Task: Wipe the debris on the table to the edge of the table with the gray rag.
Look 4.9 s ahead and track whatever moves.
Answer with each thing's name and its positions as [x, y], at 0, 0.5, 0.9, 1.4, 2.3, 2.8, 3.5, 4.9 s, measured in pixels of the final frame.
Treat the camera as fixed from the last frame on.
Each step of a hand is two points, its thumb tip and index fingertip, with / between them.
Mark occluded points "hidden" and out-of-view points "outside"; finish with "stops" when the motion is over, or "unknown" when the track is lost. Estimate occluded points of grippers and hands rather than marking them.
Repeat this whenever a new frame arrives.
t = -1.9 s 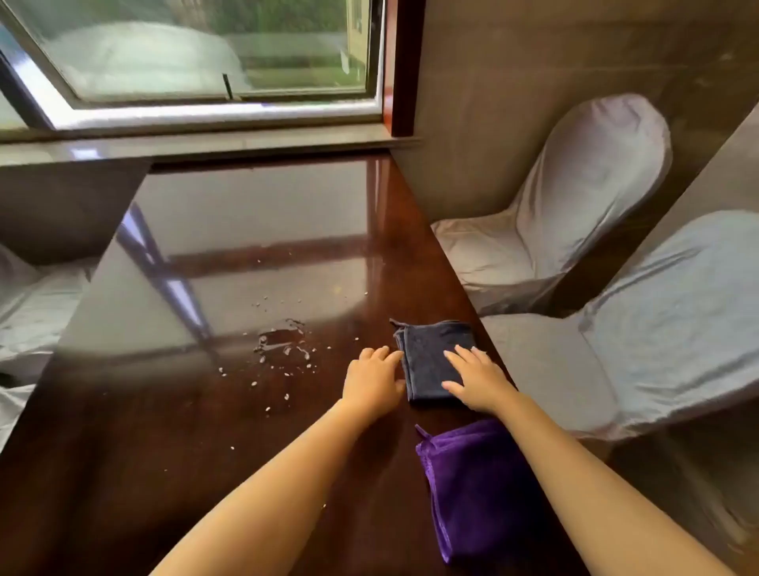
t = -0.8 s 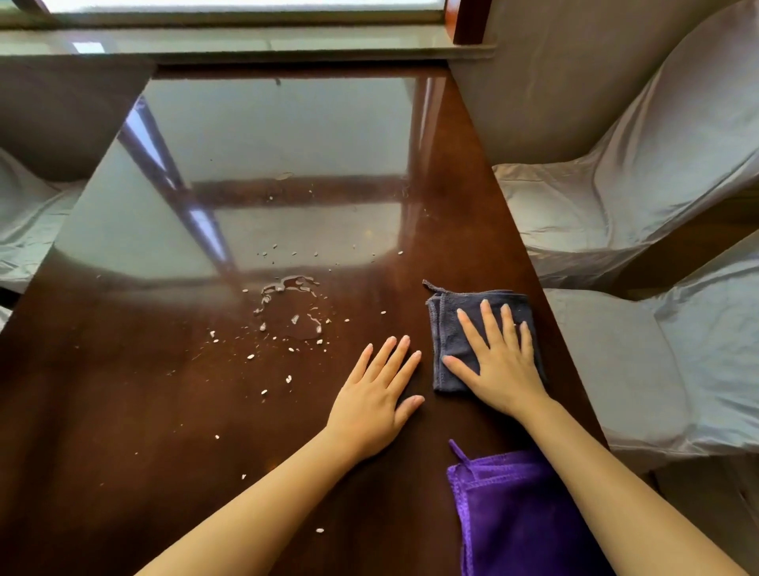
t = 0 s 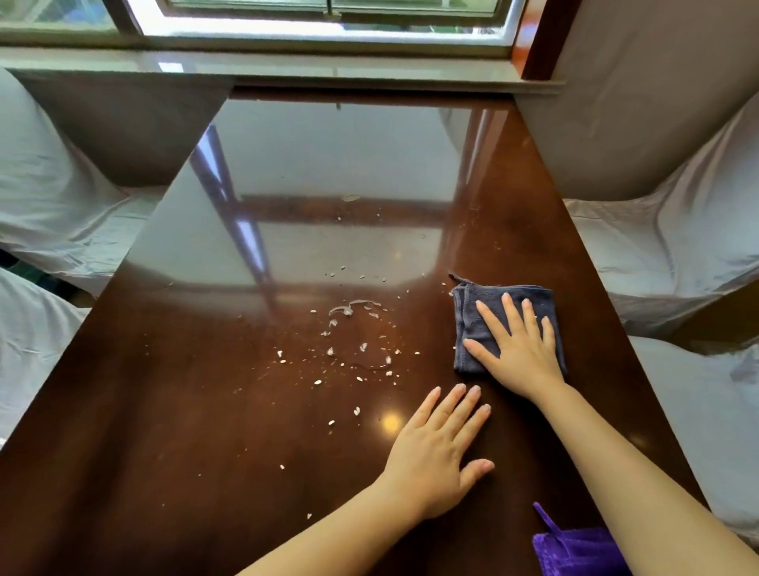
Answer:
gray rag: [508, 329] [487, 314] [458, 320] [427, 297] [410, 240] [374, 246] [355, 346] [295, 429]
white crumbs of debris: [350, 360] [350, 360] [350, 360] [350, 360] [350, 360] [350, 360] [330, 405] outside
left hand: [493, 457]/[491, 397] [437, 472]/[446, 413] [349, 417]/[356, 363] [273, 307]/[270, 275] [268, 306]/[263, 273] [272, 307]/[270, 275] [251, 343]/[244, 308] [221, 401]/[211, 360]
right hand: [469, 340]/[483, 300] [445, 317]/[467, 286] [416, 324]/[439, 291] [388, 305]/[411, 270] [375, 244]/[396, 218] [340, 254]/[347, 226] [316, 361]/[322, 317] [259, 468]/[254, 409]

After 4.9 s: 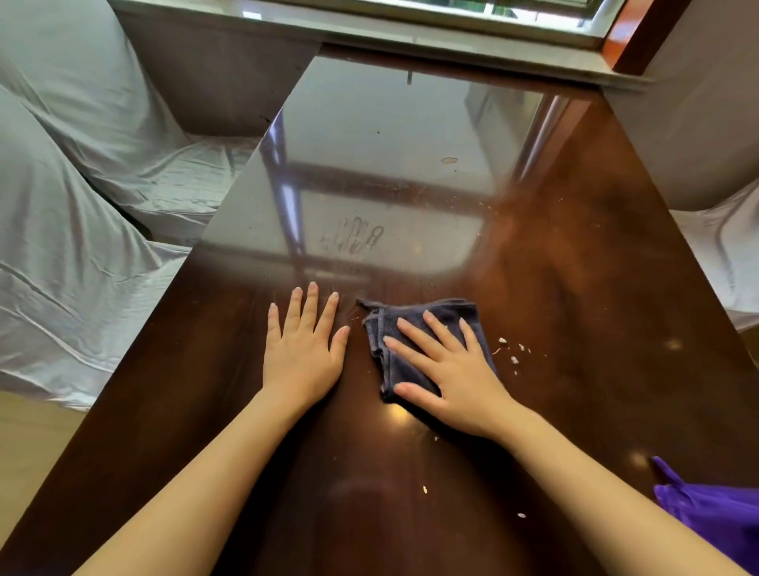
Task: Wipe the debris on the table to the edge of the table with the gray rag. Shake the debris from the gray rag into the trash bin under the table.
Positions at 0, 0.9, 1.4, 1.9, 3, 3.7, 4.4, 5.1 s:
gray rag: [432, 353] [516, 314] [488, 423] [473, 455] outside outside outside outside
left hand: [342, 324]/[331, 286] [356, 359]/[342, 318] [354, 392]/[345, 346] [344, 444]/[339, 389] [335, 545]/[332, 475] outside outside outside
right hand: [396, 384]/[386, 332] [507, 318]/[496, 296] [460, 438]/[455, 388] [494, 467]/[487, 435] outside outside outside outside

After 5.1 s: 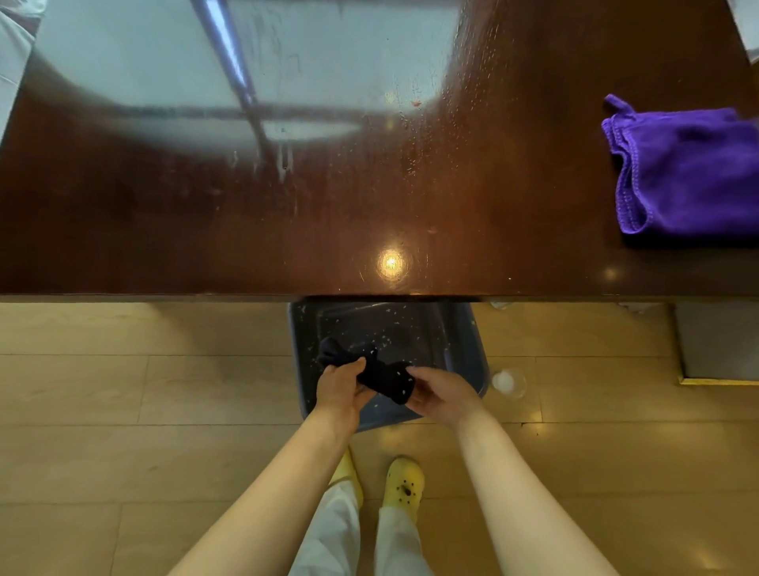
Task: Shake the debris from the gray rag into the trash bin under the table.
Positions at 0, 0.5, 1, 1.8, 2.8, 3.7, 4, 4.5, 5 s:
gray rag: [374, 372] [375, 366] [370, 364] [357, 356] [372, 365] [371, 376] [371, 362] [383, 356] [419, 367]
left hand: [367, 363]/[363, 356] [371, 368]/[369, 359] [369, 365]/[366, 351] [363, 368]/[355, 345] [361, 360]/[351, 351] [362, 378]/[359, 364] [362, 379]/[363, 366] [376, 353]/[381, 347] [404, 391]/[403, 332]
right hand: [405, 369]/[396, 368] [398, 358]/[404, 347] [423, 353]/[416, 346] [379, 341]/[363, 343] [398, 344]/[395, 345] [403, 357]/[406, 355] [377, 368]/[371, 357] [376, 360]/[372, 344] [437, 349]/[427, 337]

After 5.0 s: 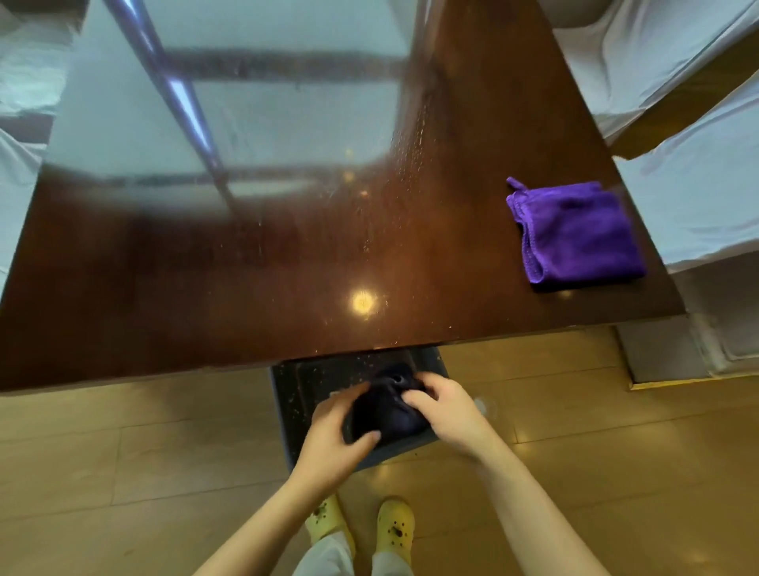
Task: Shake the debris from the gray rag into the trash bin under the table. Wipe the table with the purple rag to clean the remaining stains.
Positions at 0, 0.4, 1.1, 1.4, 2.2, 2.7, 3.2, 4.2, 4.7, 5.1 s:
gray rag: [389, 407] [484, 296] [583, 122] [545, 146] [545, 154] stops
purple rag: [578, 234] [578, 234] [578, 234] [578, 234] [559, 235] [450, 171] [412, 119] [431, 45] [404, 67] [428, 21]
left hand: [379, 431]/[373, 380] [442, 354]/[448, 298] [571, 94]/[575, 88] [535, 122]/[531, 113] [383, 141]/[373, 115] [333, 112]/[316, 80] [330, 111]/[318, 81] [311, 65]/[299, 36] [312, 64]/[300, 35] [314, 75]/[302, 58]
right hand: [402, 390]/[392, 382] [533, 270]/[506, 259] [651, 74]/[651, 73] [591, 112]/[599, 113] [533, 238]/[518, 202] [411, 164]/[413, 135] [374, 115]/[378, 81] [395, 20]/[421, 9] [371, 67]/[374, 37] outside

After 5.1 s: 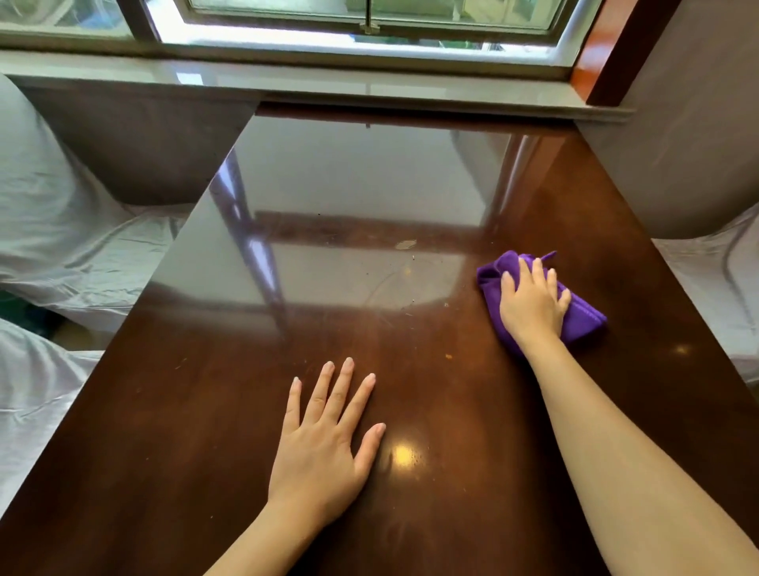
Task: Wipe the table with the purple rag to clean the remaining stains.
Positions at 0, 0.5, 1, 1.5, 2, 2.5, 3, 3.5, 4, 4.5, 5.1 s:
purple rag: [537, 304] [442, 260] [403, 305] [387, 423] outside [381, 417] [298, 464] outside outside outside outside
left hand: [379, 424]/[368, 377] [378, 422]/[368, 373] [377, 425]/[367, 368] [252, 501]/[230, 441] [242, 563]/[221, 493] outside/[220, 503] outside/[180, 556] outside outside outside outside
right hand: [507, 274]/[523, 259] [410, 241]/[418, 223] [368, 296]/[365, 270] [342, 426]/[329, 383] outside [339, 401]/[349, 358] [254, 464]/[254, 409] outside outside outside outside

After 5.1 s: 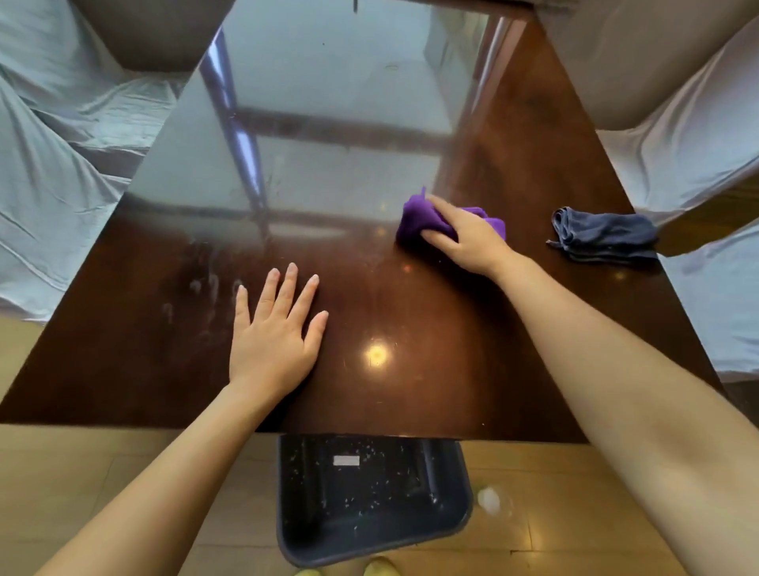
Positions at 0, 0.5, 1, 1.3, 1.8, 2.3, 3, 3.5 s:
purple rag: [448, 227] [455, 377] [559, 297] [526, 288] [396, 330] [536, 369] [396, 407] [415, 428]
left hand: [320, 313]/[309, 271] [321, 312]/[310, 272] [320, 314]/[308, 273] [321, 313]/[309, 273] [317, 312]/[312, 274] [319, 313]/[310, 274] [318, 314]/[309, 276] [372, 367]/[388, 329]
right hand: [425, 234]/[427, 198] [427, 411]/[418, 356] [549, 292]/[559, 249] [497, 269]/[504, 244] [362, 355]/[356, 311] [535, 383]/[538, 328] [362, 426]/[367, 373] [423, 382]/[417, 366]

